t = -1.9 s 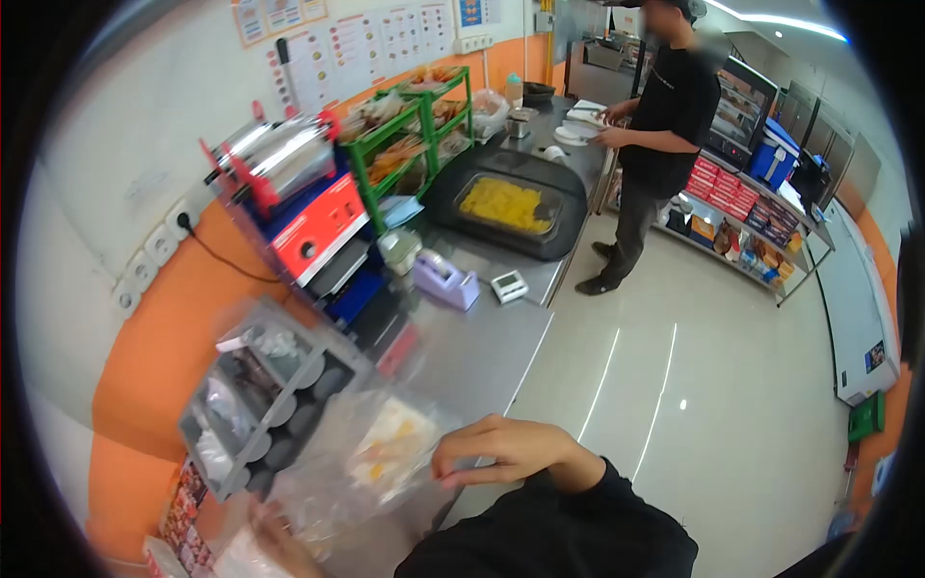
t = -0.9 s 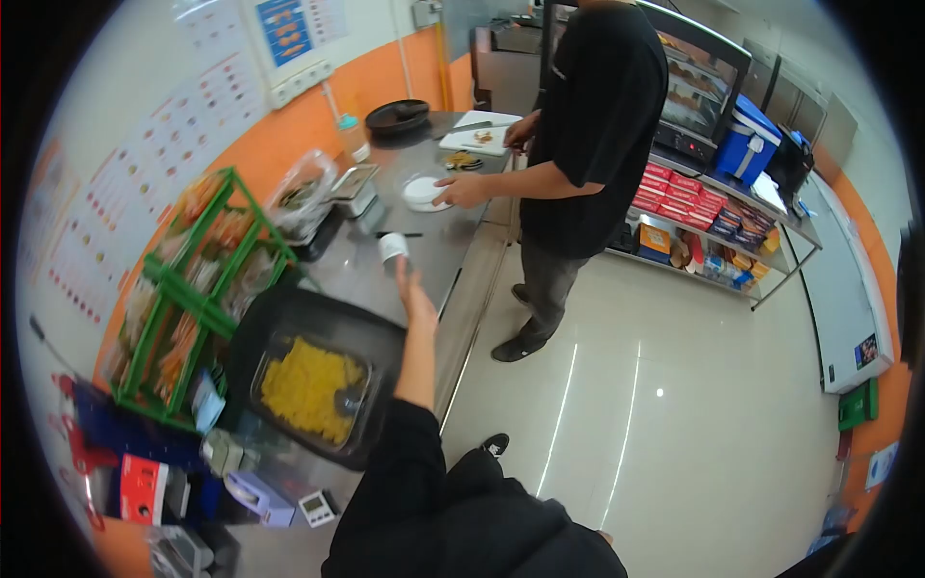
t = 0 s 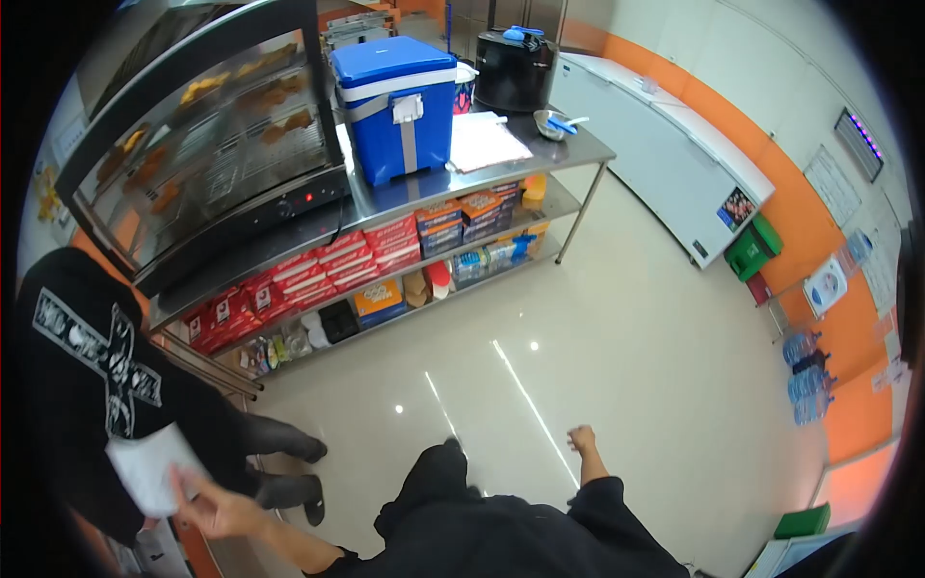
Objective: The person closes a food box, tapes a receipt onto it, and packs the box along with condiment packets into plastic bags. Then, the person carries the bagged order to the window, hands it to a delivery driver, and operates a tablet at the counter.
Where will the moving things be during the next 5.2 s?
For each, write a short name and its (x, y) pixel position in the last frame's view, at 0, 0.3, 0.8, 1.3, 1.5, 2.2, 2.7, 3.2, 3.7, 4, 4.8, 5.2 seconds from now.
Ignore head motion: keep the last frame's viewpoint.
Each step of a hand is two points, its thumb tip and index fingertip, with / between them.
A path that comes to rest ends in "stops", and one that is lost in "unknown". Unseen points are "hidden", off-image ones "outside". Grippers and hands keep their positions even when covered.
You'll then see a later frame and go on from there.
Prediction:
white paper receipt: (156, 468) (447, 231) (500, 155) (507, 131) (494, 126) (424, 133) (424, 117) (451, 130) (406, 275) (368, 471) outside hidden
small square printed food box: hidden hidden hidden (352, 38) (352, 38) (352, 38) (358, 40) (383, 29) (413, 52) (301, 229) hidden hidden
left hand: (185, 471)/(166, 467) (450, 242)/(434, 215) (505, 154)/(493, 147) (515, 128)/(502, 128) (504, 125)/(486, 121) (434, 131)/(408, 127) (434, 116)/(411, 111) (467, 131)/(429, 133) (425, 300)/(371, 283) (401, 522)/(339, 475) outside unknown
right hand: (568, 426)/(565, 433) (559, 293)/(557, 295) (541, 189)/(539, 194) (518, 180)/(516, 185) (509, 173)/(507, 178) (404, 14)/(394, 29) (358, 34)/(361, 41) (396, 25)/(391, 31) (424, 35)/(414, 36) (290, 191)/(280, 192) unknown

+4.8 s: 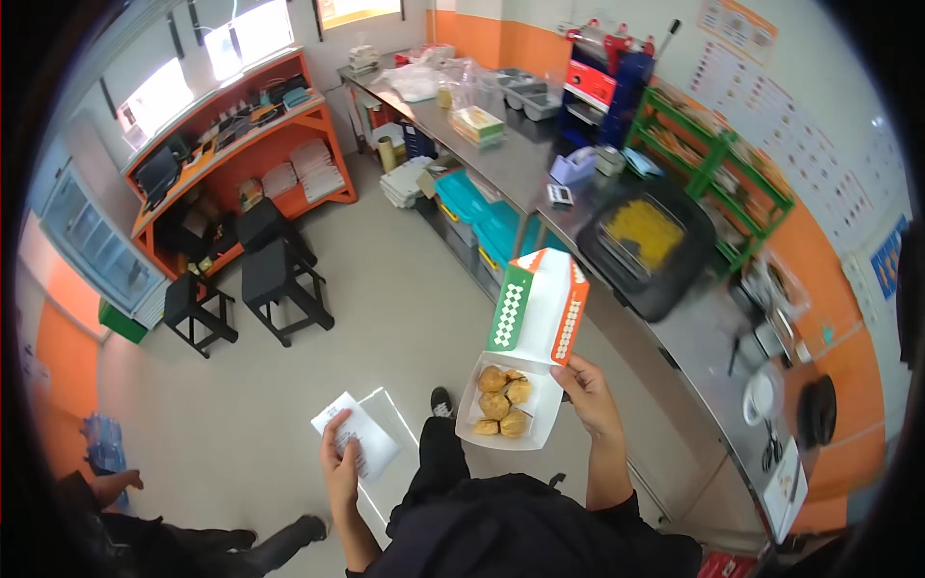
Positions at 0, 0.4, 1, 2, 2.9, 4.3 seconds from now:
white paper receipt: (357, 435) (369, 224) (519, 142) stops
small square printed food box: (515, 383) (476, 231) (524, 166) (518, 156) (521, 161) (524, 141)
left hand: (354, 444)/(350, 416) (367, 227)/(365, 207) (520, 137)/(522, 130) (503, 171)/(505, 147) (500, 172)/(498, 167) (513, 156)/(525, 140)
right hand: (554, 365)/(542, 356) (500, 220)/(495, 218) (539, 161)/(549, 163) (525, 171)/(524, 167) (506, 169)/(514, 153) (561, 173)/(559, 175)

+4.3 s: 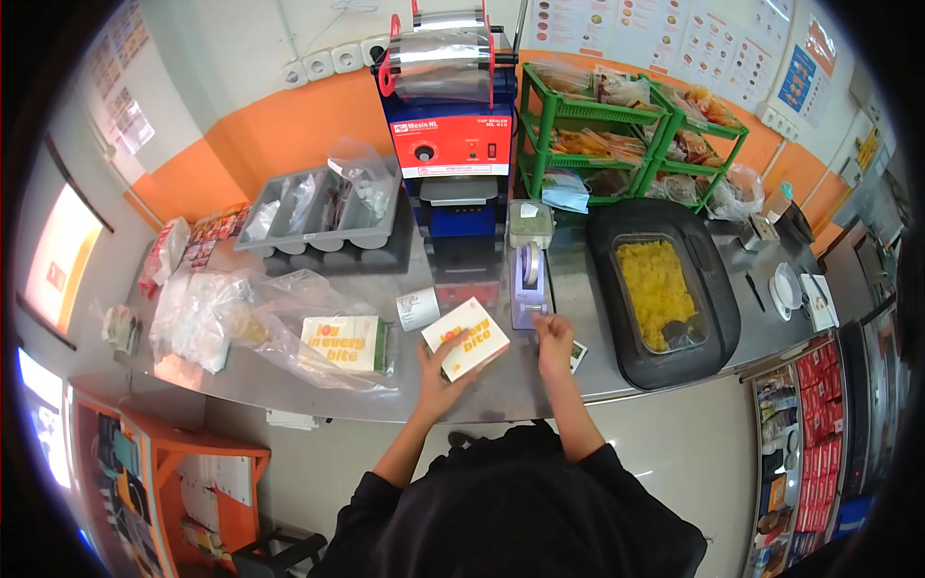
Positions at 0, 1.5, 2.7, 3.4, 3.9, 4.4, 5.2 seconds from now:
white paper receipt: (418, 308) (413, 291) (466, 350) (464, 358) (461, 357) (425, 345) (197, 333)
small square printed food box: (465, 340) (451, 367) (459, 344) (457, 353) (454, 354) (414, 339) (198, 338)
large clear plastic bag: (321, 329) (321, 329) (321, 329) (321, 329) (321, 329) (321, 329) (282, 289)
left hand: (478, 374)/(468, 338) (457, 408)/(439, 357) (461, 382)/(455, 338) (455, 390)/(456, 348) (454, 393)/(455, 348) (421, 383)/(422, 330) (229, 322)/(226, 316)
right hand: (532, 319)/(529, 321) (423, 282)/(437, 262) (532, 327)/(538, 328) (483, 342)/(488, 335) (479, 349)/(463, 323) (467, 367)/(420, 293) (246, 355)/(198, 295)

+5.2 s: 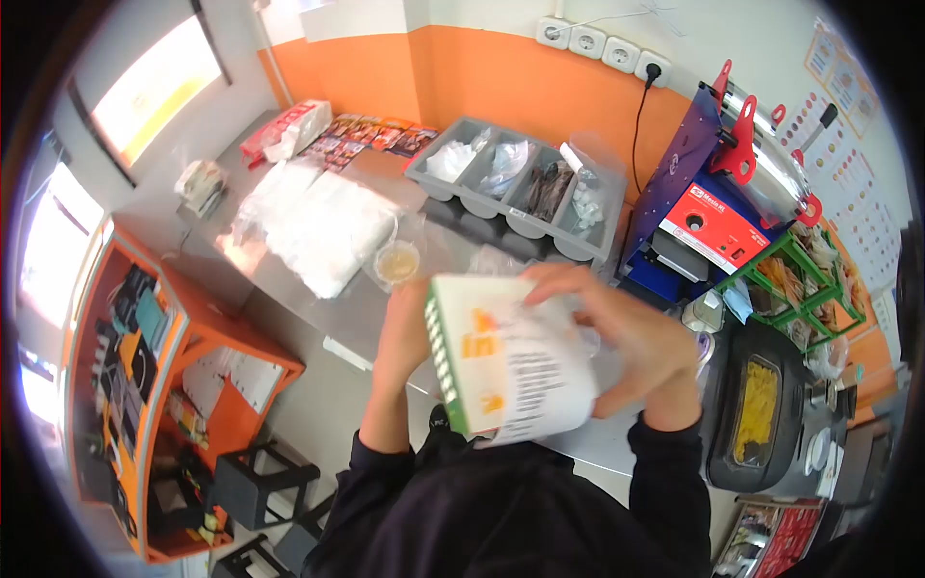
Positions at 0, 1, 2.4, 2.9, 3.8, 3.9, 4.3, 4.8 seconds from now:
white paper receipt: (538, 370) (510, 352) hidden hidden hidden hidden hidden (514, 345)
small square printed food box: (499, 357) (511, 346) stops
large clear plastic bag: (488, 266) (506, 361) (492, 325) (500, 320) (506, 309) (509, 310) (506, 308) (521, 318)
thin clear plastic glove: hidden hidden hidden (444, 139) (450, 153) (449, 153) (441, 143) (476, 137)
left hand: (459, 302)/(444, 286) (410, 358)/(447, 249) (369, 290)/(436, 262) (375, 286)/(448, 277) (380, 278)/(447, 265) (383, 280)/(450, 265) (379, 282)/(446, 263) (403, 277)/(447, 249)
right hand: (584, 412)/(529, 298) (527, 388)/(532, 334) (455, 159)/(461, 154) (451, 128)/(455, 124) (467, 154)/(463, 152) (467, 155)/(465, 151) (458, 136)/(462, 132) (474, 103)/(469, 90)

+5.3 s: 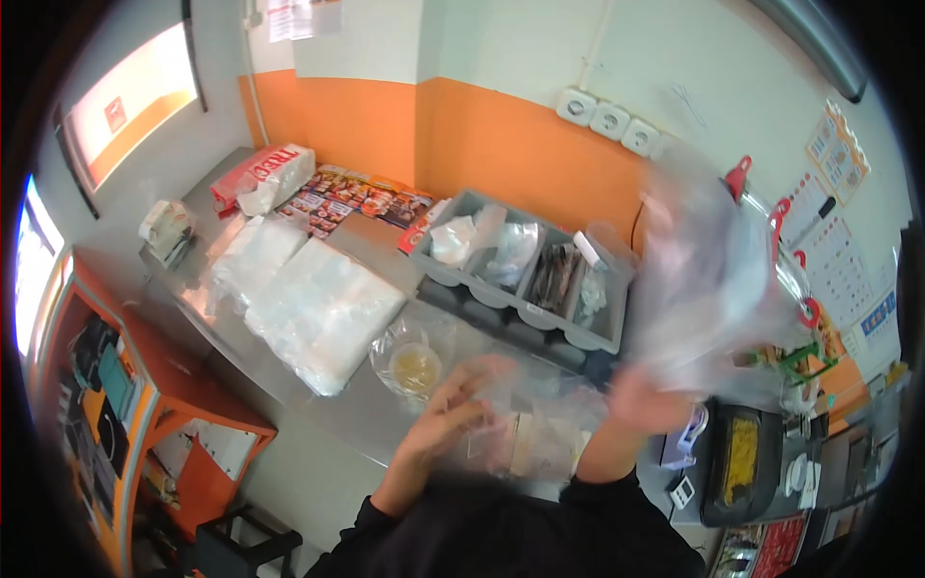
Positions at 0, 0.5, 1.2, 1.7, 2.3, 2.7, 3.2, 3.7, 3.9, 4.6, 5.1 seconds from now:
small square printed food box: (539, 445) (539, 445) (539, 445) (539, 445) (539, 445) (563, 433) (576, 387) (544, 421) (538, 439) stops
larger rectangular printed food box: (567, 448) (567, 448) (567, 448) (569, 452) (572, 458) (575, 464) (579, 440) (576, 437) (530, 459) stops
large clear plastic bag: (532, 431) (570, 439) (600, 452) (576, 459) (562, 462) (588, 458) (600, 405) (555, 428) (559, 423) (546, 424) (552, 434)
thin clear plastic glove: (701, 289) (532, 386) hidden hidden hidden hidden hidden hidden hidden hidden hidden
left hand: (482, 408)/(492, 363) (536, 411)/(523, 336) (547, 442)/(530, 354) (574, 482)/(570, 425) (564, 460)/(588, 442) (625, 410)/(637, 408) (630, 367)/(624, 343) (561, 440)/(571, 426) (574, 436)/(579, 423) (548, 428)/(571, 422) (551, 433)/(561, 426)
right hand: (572, 356)/(563, 334) (524, 405)/(511, 395) (664, 443)/(650, 445) (603, 451)/(614, 443) (663, 452)/(667, 438) (603, 426)/(592, 400) (553, 440)/(578, 418) (485, 487)/(481, 483) (612, 401)/(610, 405) (581, 309)/(586, 309) (594, 380)/(594, 382)

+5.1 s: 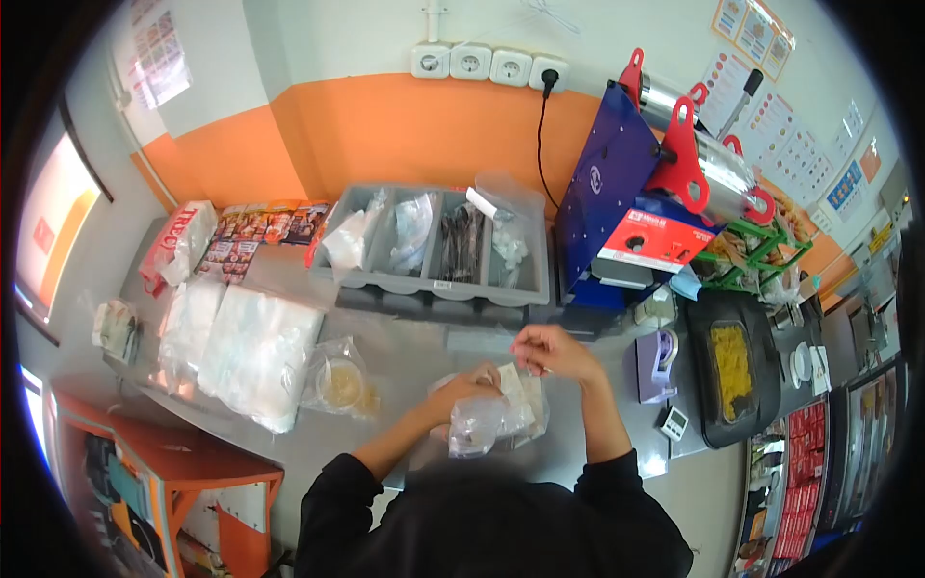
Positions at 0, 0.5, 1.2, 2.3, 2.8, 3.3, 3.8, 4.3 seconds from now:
thin white cable tie: (509, 355) (526, 398) (509, 404) (503, 405) (503, 412) (514, 405) hidden hidden
left hand: (489, 413)/(499, 403) (490, 407)/(496, 393) (511, 402)/(498, 385) (505, 399)/(489, 380) (500, 395)/(493, 381) (507, 399)/(494, 384) (511, 381)/(508, 359) (291, 377)/(275, 362)
right hand: (515, 348)/(518, 348) (522, 406)/(518, 400) (512, 415)/(509, 412) (505, 408)/(513, 402) (509, 419)/(514, 415) (517, 411)/(516, 405) (512, 433)/(511, 430) (329, 369)/(340, 366)

